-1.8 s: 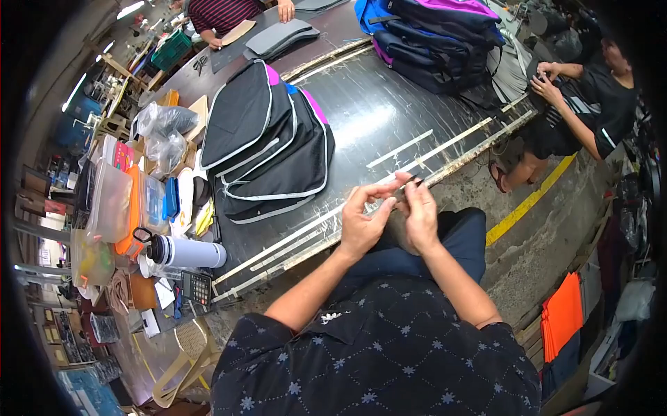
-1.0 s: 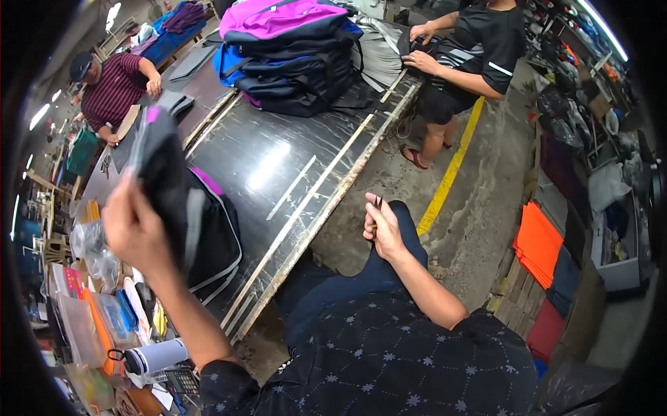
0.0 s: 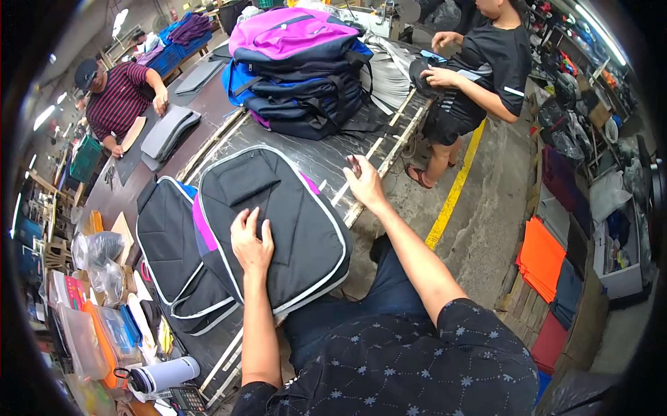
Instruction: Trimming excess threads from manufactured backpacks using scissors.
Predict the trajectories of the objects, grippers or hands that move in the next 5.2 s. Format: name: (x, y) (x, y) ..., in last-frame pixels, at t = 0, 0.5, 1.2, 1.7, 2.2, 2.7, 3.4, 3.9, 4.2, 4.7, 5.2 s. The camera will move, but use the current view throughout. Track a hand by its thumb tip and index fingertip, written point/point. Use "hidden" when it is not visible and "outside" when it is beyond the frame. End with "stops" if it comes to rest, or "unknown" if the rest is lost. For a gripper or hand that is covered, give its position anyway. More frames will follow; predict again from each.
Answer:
inside-out black and magenta backpack with gray binding: (271, 224) (271, 228) (271, 228) (276, 229) (261, 225) (273, 204) (273, 204) (285, 208) (292, 215) stops
small thread snips: (354, 166) (349, 175) (351, 169) (354, 171) (368, 209) (353, 211) (357, 220) (359, 225) (361, 228) (340, 248) (342, 256)
left hand: (265, 221)/(259, 213) (268, 225)/(261, 215) (269, 224)/(263, 215) (214, 225)/(206, 234) (209, 246)/(212, 240) (295, 264)/(295, 258) (283, 252)/(272, 237) (290, 247)/(287, 246) (310, 258)/(307, 247) (303, 253)/(302, 253) (311, 250)/(312, 253)
right hand: (343, 169)/(350, 158) (339, 174)/(344, 165) (342, 172)/(347, 165) (340, 171)/(348, 172) (351, 214)/(368, 216) (328, 215)/(350, 218) (325, 230)/(326, 234) (333, 207)/(338, 213) (346, 233)/(355, 213) (331, 254)/(332, 234) (335, 259)/(338, 247)

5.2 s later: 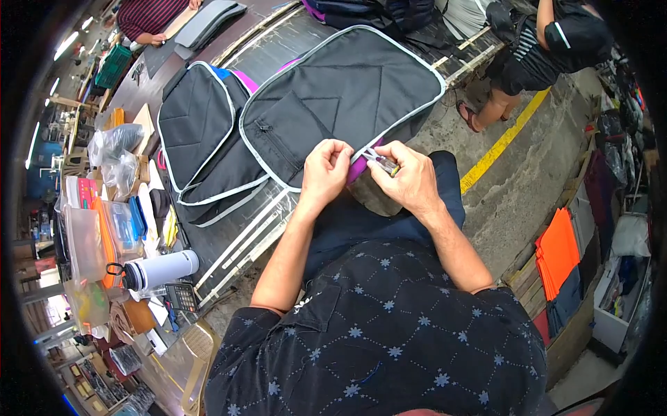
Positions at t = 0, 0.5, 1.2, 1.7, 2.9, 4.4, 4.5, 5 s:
small thread snips: (381, 161) (370, 162) (386, 154) (388, 158) (411, 144) (400, 151) (399, 151) (395, 154)
left hand: (347, 149)/(347, 152) (347, 149)/(350, 152) (355, 158)/(355, 151) (356, 150)/(354, 146) (371, 147)/(370, 143) (378, 142)/(376, 140) stops
right hand: (374, 163)/(379, 151) (365, 162)/(373, 156) (365, 152)/(366, 157) (368, 158)/(368, 162) (391, 137)/(389, 140) (394, 150)/(402, 145) (392, 151)/(400, 145) (388, 151)/(394, 148)

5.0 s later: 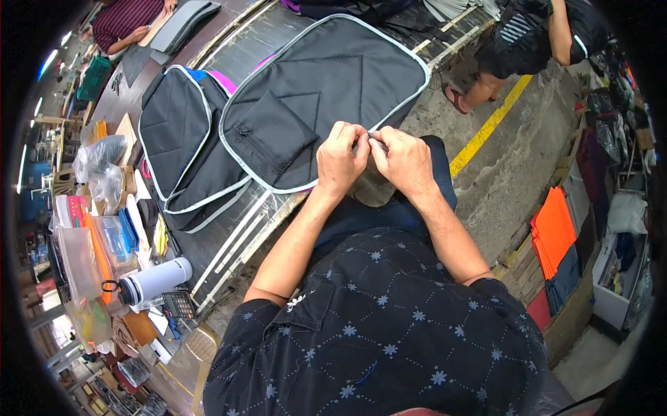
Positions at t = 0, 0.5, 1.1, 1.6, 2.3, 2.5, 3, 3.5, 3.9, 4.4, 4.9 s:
small thread snips: (379, 144) (385, 133) (384, 134) (385, 135) (379, 145) (376, 144) (381, 144) (386, 140) (381, 146) (375, 145) (419, 113)
left hand: (363, 133)/(361, 131) (361, 134)/(360, 129) (358, 131)/(355, 129) (364, 136)/(362, 133) (358, 137)/(356, 135) (358, 137)/(357, 136) (361, 139)/(359, 134) (362, 137)/(360, 135) (361, 138)/(358, 136) (363, 138)/(360, 136) (363, 151)/(372, 135)
right hand: (372, 141)/(378, 136) (371, 132)/(372, 135) (372, 134)/(372, 136) (373, 133)/(373, 136) (374, 145)/(383, 140) (370, 145)/(381, 141) (375, 145)/(387, 139) (372, 140)/(378, 139) (376, 145)/(385, 140) (372, 146)/(380, 142) (399, 107)/(409, 117)

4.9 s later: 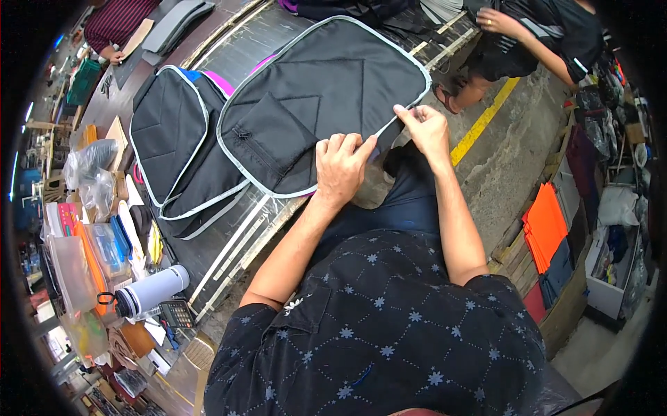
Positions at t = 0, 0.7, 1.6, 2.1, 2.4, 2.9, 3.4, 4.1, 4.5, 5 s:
small thread snips: (417, 114) (405, 120) (405, 122) (403, 124) stops
left hand: (363, 153)/(373, 136) (378, 121)/(374, 114) (376, 122)/(375, 116) (367, 110)/(368, 121) (373, 121)/(373, 114) (378, 121)/(376, 119) (361, 111)/(361, 111) (386, 208)/(379, 205) (336, 151)/(335, 140) (331, 139)/(329, 138)
right hand: (397, 109)/(407, 119) (389, 115)/(387, 123) (391, 119)/(387, 124) (389, 121)/(388, 128) (387, 122)/(385, 126) (385, 123)/(382, 125) (386, 125)/(384, 127) stops

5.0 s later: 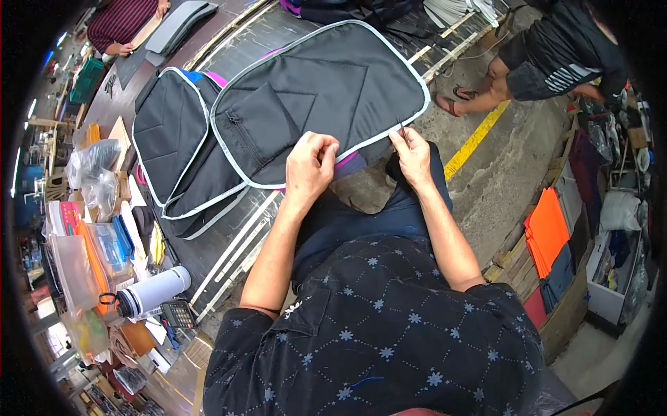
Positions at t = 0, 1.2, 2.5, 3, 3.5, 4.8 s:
inside-out black and magenta backpack with gray binding: (318, 104) (311, 58) (308, 101) stops
small thread snips: (401, 132) hidden (385, 146) (388, 152) (374, 155) (387, 155)
left hand: (332, 144)/(331, 143) (240, 123)/(255, 103) (354, 156)/(350, 151) (343, 139)/(346, 141) (348, 139)/(351, 141) (321, 134)/(330, 141)
right hand: (390, 132)/(389, 135) (432, 67)/(425, 68) (369, 144)/(369, 147) (377, 149)/(383, 143) (368, 155)/(378, 150) (375, 154)/(385, 145)

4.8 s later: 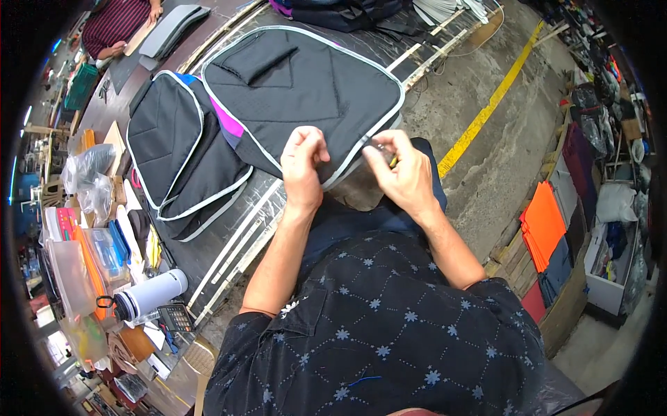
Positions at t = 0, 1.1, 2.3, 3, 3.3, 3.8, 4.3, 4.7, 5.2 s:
small thread snips: (380, 151) (385, 142) (384, 154) (389, 154) (374, 131) (387, 143) (379, 176) stops
left hand: (314, 131)/(324, 139) (345, 129)/(349, 133) (338, 132)/(340, 137) (353, 142)/(352, 141) (359, 162)/(357, 159) (355, 172)/(352, 171) stops
right hand: (368, 150)/(378, 141) (372, 141)/(380, 139) (374, 152)/(384, 148) (379, 153)/(388, 143) (359, 141)/(369, 121) (374, 146)/(383, 132) (370, 176)/(377, 169) stops

